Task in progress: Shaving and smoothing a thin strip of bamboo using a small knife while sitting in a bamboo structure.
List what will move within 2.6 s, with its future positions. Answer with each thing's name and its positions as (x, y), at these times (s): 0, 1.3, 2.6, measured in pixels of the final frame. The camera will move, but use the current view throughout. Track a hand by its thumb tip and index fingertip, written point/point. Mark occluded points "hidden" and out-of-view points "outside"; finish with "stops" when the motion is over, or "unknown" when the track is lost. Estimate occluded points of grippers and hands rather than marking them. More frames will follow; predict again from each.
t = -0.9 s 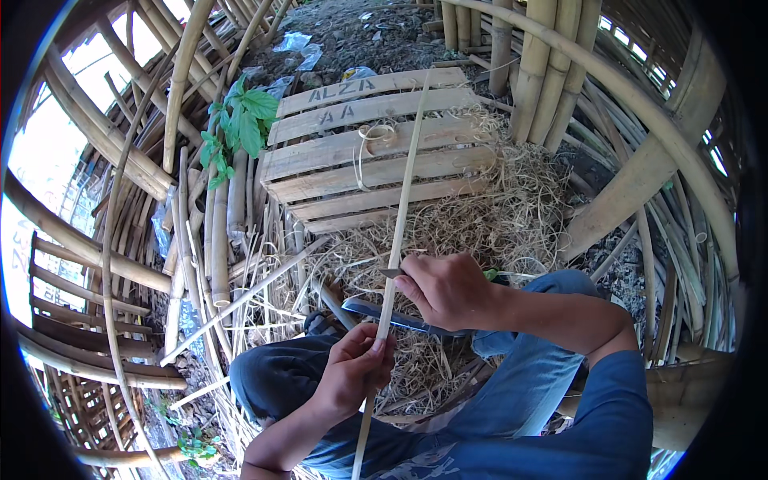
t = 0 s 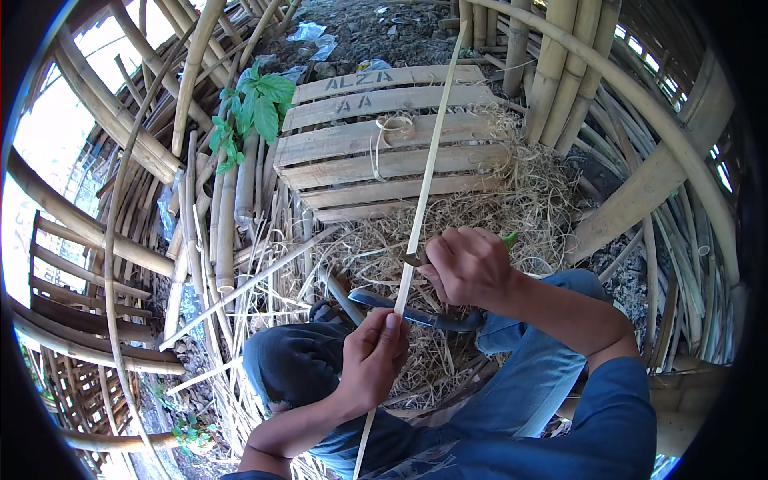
thin bamboo strip: (414, 240) (440, 261) (407, 265)
small knife: (415, 259) (556, 136) (426, 222)
left hand: (395, 317)/(408, 332) (397, 362)/(393, 384) (397, 317)/(395, 330)
right hand: (425, 256)/(443, 252) (559, 133)/(560, 145) (431, 227)/(450, 225)

